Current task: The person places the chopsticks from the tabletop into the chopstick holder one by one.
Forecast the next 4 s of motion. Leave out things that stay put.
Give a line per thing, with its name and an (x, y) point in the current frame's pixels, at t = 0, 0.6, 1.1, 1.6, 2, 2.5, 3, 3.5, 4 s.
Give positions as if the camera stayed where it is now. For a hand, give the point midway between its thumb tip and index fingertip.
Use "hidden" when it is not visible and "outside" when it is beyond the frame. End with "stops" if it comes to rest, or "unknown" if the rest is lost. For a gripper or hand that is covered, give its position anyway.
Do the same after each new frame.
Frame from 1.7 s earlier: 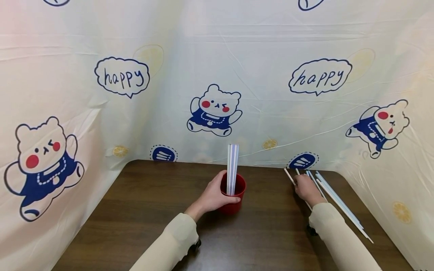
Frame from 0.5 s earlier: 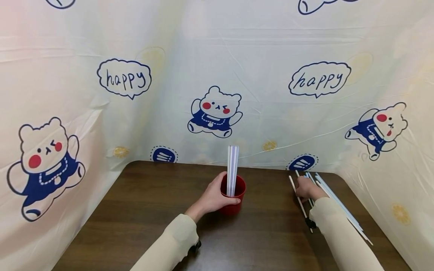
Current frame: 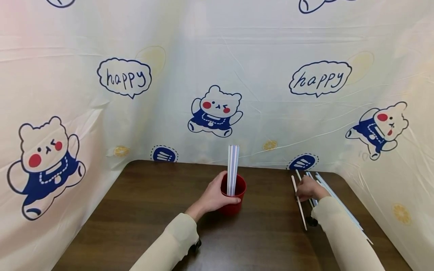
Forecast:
pale pink chopstick: (299, 202) (289, 198) (280, 188) (276, 173) (276, 160) (270, 154) (261, 157) (253, 161) (246, 167)
right hand: (292, 196) (284, 192) (277, 181) (274, 166) (274, 153) (268, 148) (260, 150) (251, 155) (241, 163)

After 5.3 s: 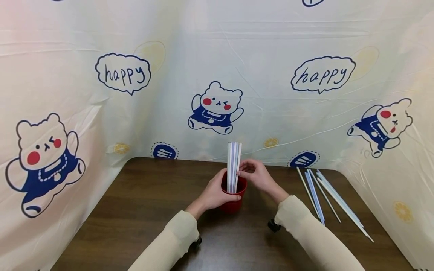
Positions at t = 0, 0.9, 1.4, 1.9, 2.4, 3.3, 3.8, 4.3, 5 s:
right hand: (232, 170) (243, 163) (256, 164) (267, 170) (282, 180) (293, 185) (299, 183) (303, 186) (302, 186)

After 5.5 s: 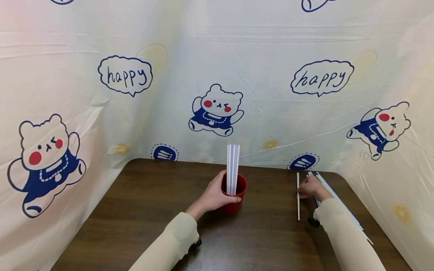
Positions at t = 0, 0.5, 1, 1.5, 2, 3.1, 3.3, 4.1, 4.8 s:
pale green chopstick: (298, 196) (294, 195) (283, 192) (276, 177) (270, 158) (254, 156) (252, 158) (242, 167) (237, 170)
right hand: (294, 191) (289, 190) (279, 188) (272, 171) (267, 153) (250, 152) (249, 154) (236, 168) (230, 173)

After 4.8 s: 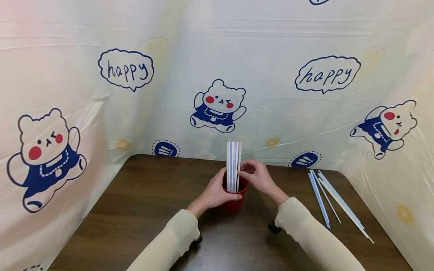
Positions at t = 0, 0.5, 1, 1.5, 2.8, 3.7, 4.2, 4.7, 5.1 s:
lavender chopstick: (319, 199) (319, 199) (319, 199) (319, 199) (318, 199) (314, 201) (310, 203) (301, 203) (297, 202)
right hand: (232, 170) (235, 167) (255, 163) (275, 171) (304, 184) (306, 186) (305, 189) (298, 189) (294, 189)

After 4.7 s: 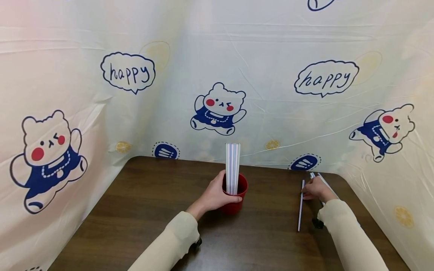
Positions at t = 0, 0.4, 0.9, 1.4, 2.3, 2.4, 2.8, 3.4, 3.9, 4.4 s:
lavender chopstick: (301, 205) (296, 204) (289, 203) (280, 192) (273, 159) (272, 156) (264, 157) (246, 167) (240, 169) (237, 169)
right hand: (298, 192) (293, 191) (287, 189) (279, 177) (278, 143) (277, 141) (267, 142) (242, 157) (235, 160) (230, 164)

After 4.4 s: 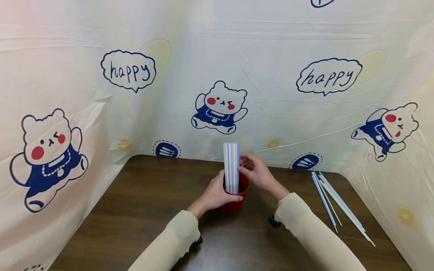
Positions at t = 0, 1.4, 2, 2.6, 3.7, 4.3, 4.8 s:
light blue chopstick: (323, 197) (323, 197) (323, 197) (324, 197) (321, 195) (318, 195) (314, 194)
lavender chopstick: (324, 203) (324, 203) (324, 203) (325, 202) (322, 201) (319, 201) (314, 200)
right hand: (231, 163) (288, 158) (309, 174) (313, 188) (311, 188) (305, 187) (301, 187)

